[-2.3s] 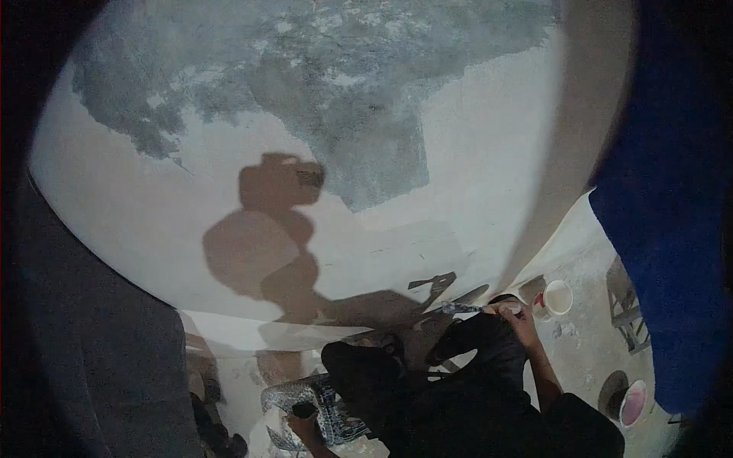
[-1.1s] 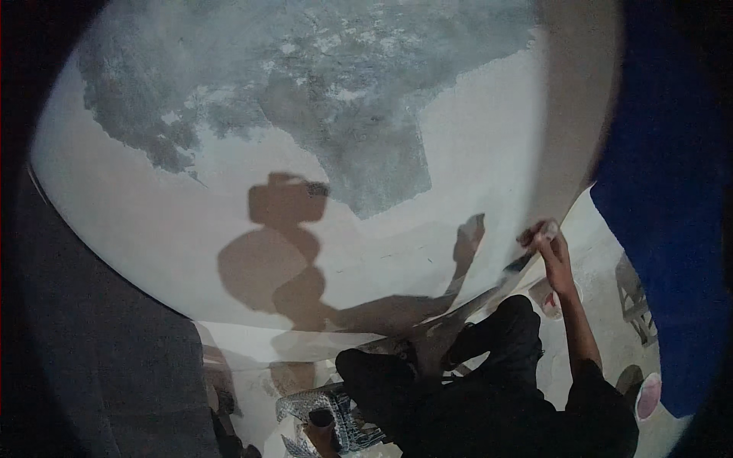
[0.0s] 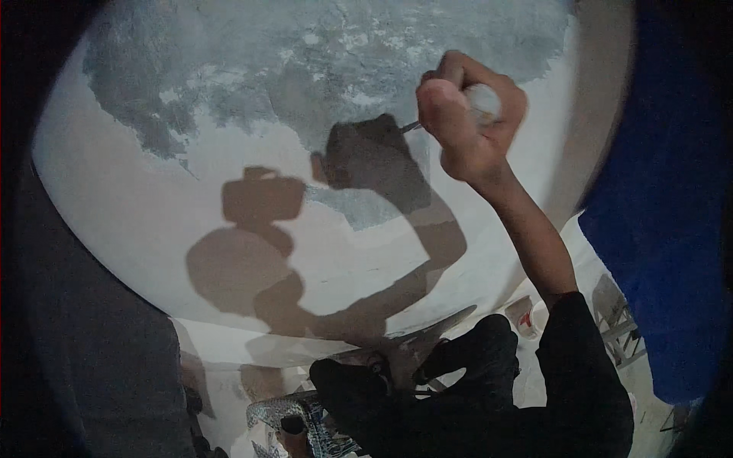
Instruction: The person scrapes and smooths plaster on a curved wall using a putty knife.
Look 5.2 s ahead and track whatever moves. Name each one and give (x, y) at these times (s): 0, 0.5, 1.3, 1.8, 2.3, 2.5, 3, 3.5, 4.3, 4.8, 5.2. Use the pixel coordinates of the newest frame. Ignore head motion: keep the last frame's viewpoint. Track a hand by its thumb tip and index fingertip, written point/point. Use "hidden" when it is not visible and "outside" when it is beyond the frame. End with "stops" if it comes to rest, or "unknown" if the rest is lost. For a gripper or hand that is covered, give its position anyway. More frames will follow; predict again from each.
metal putty knife with wooden handle: (441, 117) (373, 169) (598, 245) (412, 378) (334, 203) (340, 174) (384, 144) (371, 150) (331, 292) (421, 342) (488, 158)
left hand: (309, 430)/(282, 428) (307, 425)/(281, 424) (381, 400)/(351, 393) (418, 377)/(414, 369) (336, 244)/(336, 219) (336, 187)/(331, 174) (389, 151)/(360, 147) (379, 150)/(353, 155) (321, 294)/(329, 303) (389, 340)/(406, 329) (341, 374)/(311, 365)
right hand: (420, 100)/(430, 104) (349, 196)/(379, 172) (619, 266)/(616, 258) (410, 393)/(408, 388) (481, 338)/(493, 322) (484, 339)/(497, 324) (483, 339)/(495, 324) (486, 338)/(498, 323) (479, 343)/(490, 326) (439, 346)/(437, 330) (575, 92)/(521, 134)

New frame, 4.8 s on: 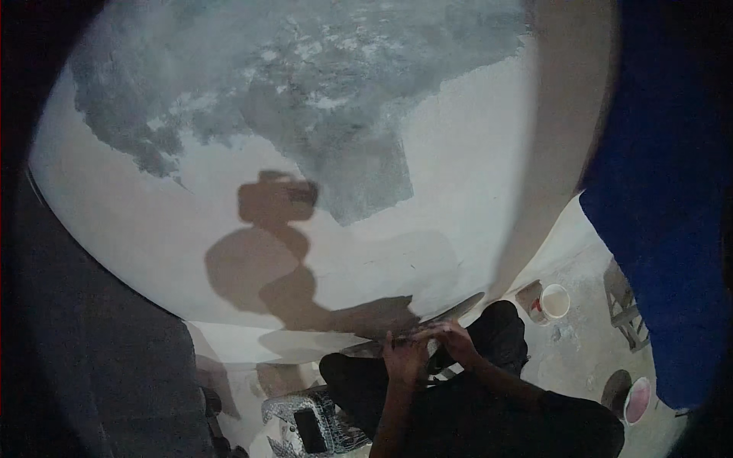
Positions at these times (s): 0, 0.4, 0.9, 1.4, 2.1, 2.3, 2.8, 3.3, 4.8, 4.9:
metal putty knife with wooden handle: (419, 334) (424, 151) (339, 140) (359, 115) (385, 96) (421, 89) (434, 79) (430, 71) (410, 94) (429, 86)
left hand: (388, 334)/(404, 322) (347, 369)/(317, 362) stops
right hand: (436, 339)/(434, 322) (505, 61)/(461, 120) (338, 81)/(353, 112) (374, 37)/(376, 85) outside/(416, 43) (520, 0)/(477, 38) (512, 27)/(475, 45) outside/(469, 24) (441, 10)/(420, 44) (521, 7)/(467, 37)

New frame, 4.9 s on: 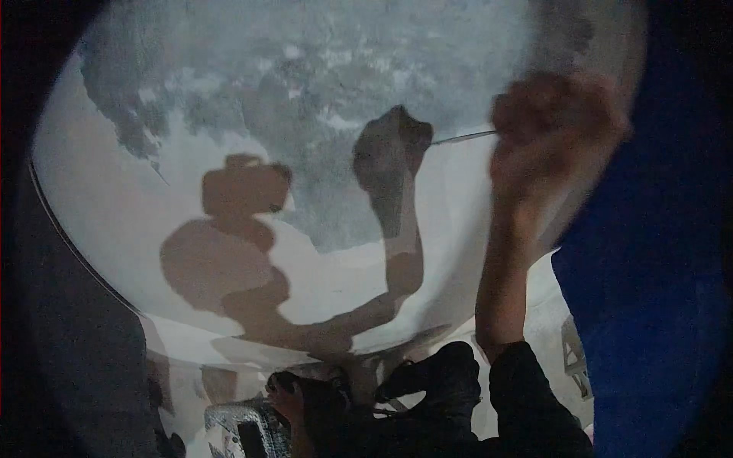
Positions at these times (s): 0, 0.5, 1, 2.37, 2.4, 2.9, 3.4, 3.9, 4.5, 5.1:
metal putty knife with wooden handle: (490, 134) (479, 122) (481, 122) (451, 132) (460, 133) (467, 138) (416, 290) (376, 352) (332, 198) (391, 168)
left hand: (294, 385)/(271, 377) (294, 381)/(269, 374) (298, 381)/(271, 374) (294, 381)/(270, 375) (294, 381)/(270, 375) (296, 382)/(271, 376) (295, 381)/(271, 377) (395, 373)/(396, 365) (293, 243)/(334, 203) (326, 213)/(389, 174)
right hand: (614, 91)/(546, 95) (568, 84)/(506, 85) (562, 78)/(533, 106) (586, 131)/(535, 133) (583, 124)/(534, 130) (599, 133)/(533, 132) (411, 293)/(410, 286) (401, 385)/(402, 372) (446, 368)/(458, 356) (450, 366)/(460, 354)

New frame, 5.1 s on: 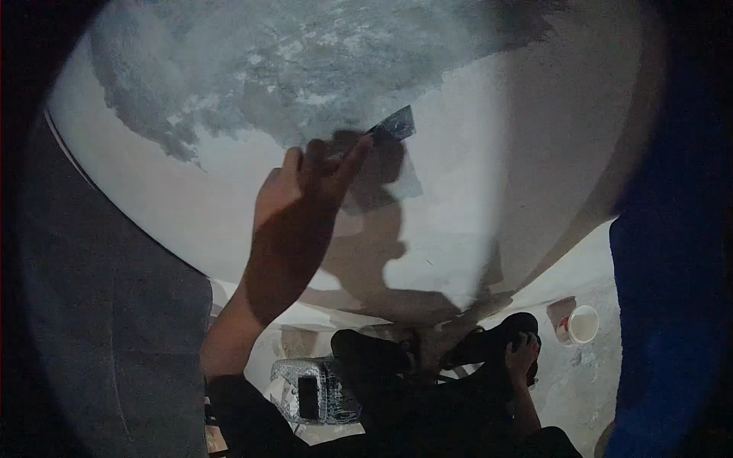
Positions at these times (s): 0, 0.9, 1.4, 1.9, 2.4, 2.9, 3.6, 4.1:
metal putty knife with wooden handle: (370, 136) (336, 171) (342, 155) (351, 143) (335, 155) (339, 158) (336, 161) (353, 154)
left hand: (315, 187)/(363, 143) (320, 194)/(315, 185) (331, 169)/(311, 158) (339, 168)/(328, 148) (331, 164)/(319, 164) (336, 163)/(324, 172) (327, 164)/(319, 178) (342, 162)/(332, 171)

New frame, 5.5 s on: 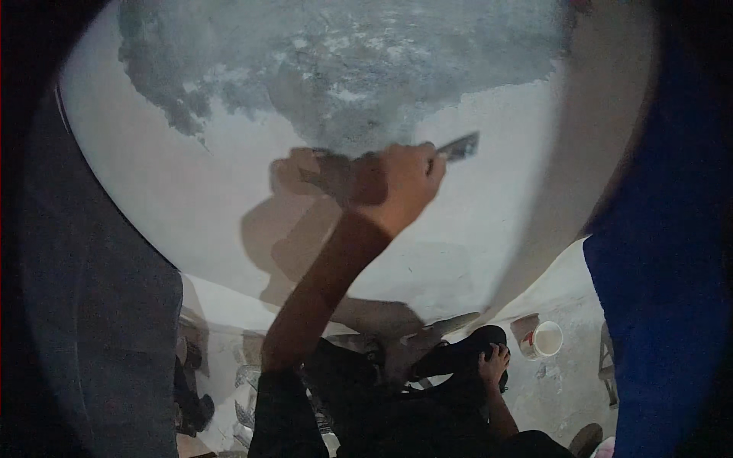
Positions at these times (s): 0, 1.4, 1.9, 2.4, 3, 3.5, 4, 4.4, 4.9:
metal putty knife with wooden handle: (442, 153) (443, 229) (445, 243) (440, 222) (455, 222) (452, 194) (449, 152) (442, 149) (445, 161)
left hand: (438, 165)/(416, 170) (325, 354)/(298, 351) stops
right hand: (481, 355)/(493, 345) (432, 259)/(442, 226) (433, 258)/(441, 231) (431, 252)/(439, 220) (439, 243)/(451, 212) (439, 224)/(449, 190) (431, 195)/(445, 151) (438, 193)/(446, 148) (436, 197)/(448, 156)

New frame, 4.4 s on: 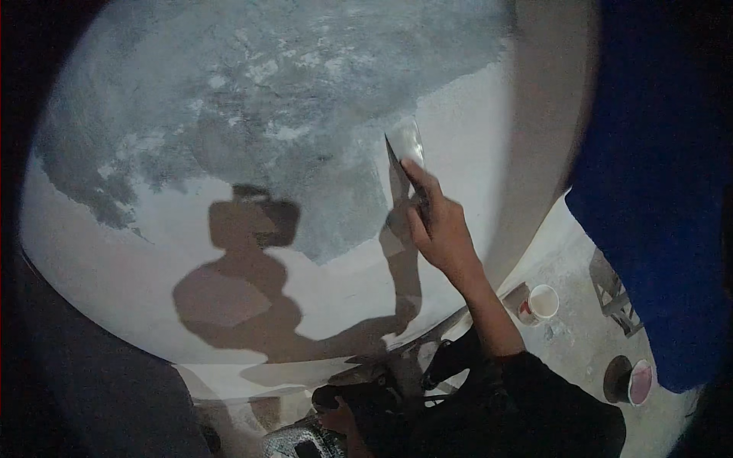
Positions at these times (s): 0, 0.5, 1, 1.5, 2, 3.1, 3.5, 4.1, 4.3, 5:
metal putty knife with wooden handle: (412, 166) (419, 178) (427, 218) (420, 245) (453, 209) (432, 157) (461, 172) (458, 208) (451, 190) (440, 177)
right hand: (420, 212)/(417, 164) (419, 217)/(422, 172) (421, 248)/(419, 206) (431, 277)/(427, 235) (469, 219)/(461, 192) (442, 162)/(461, 184) (461, 172)/(479, 190) (467, 229)/(472, 196) (453, 227)/(455, 189) (442, 217)/(442, 172)

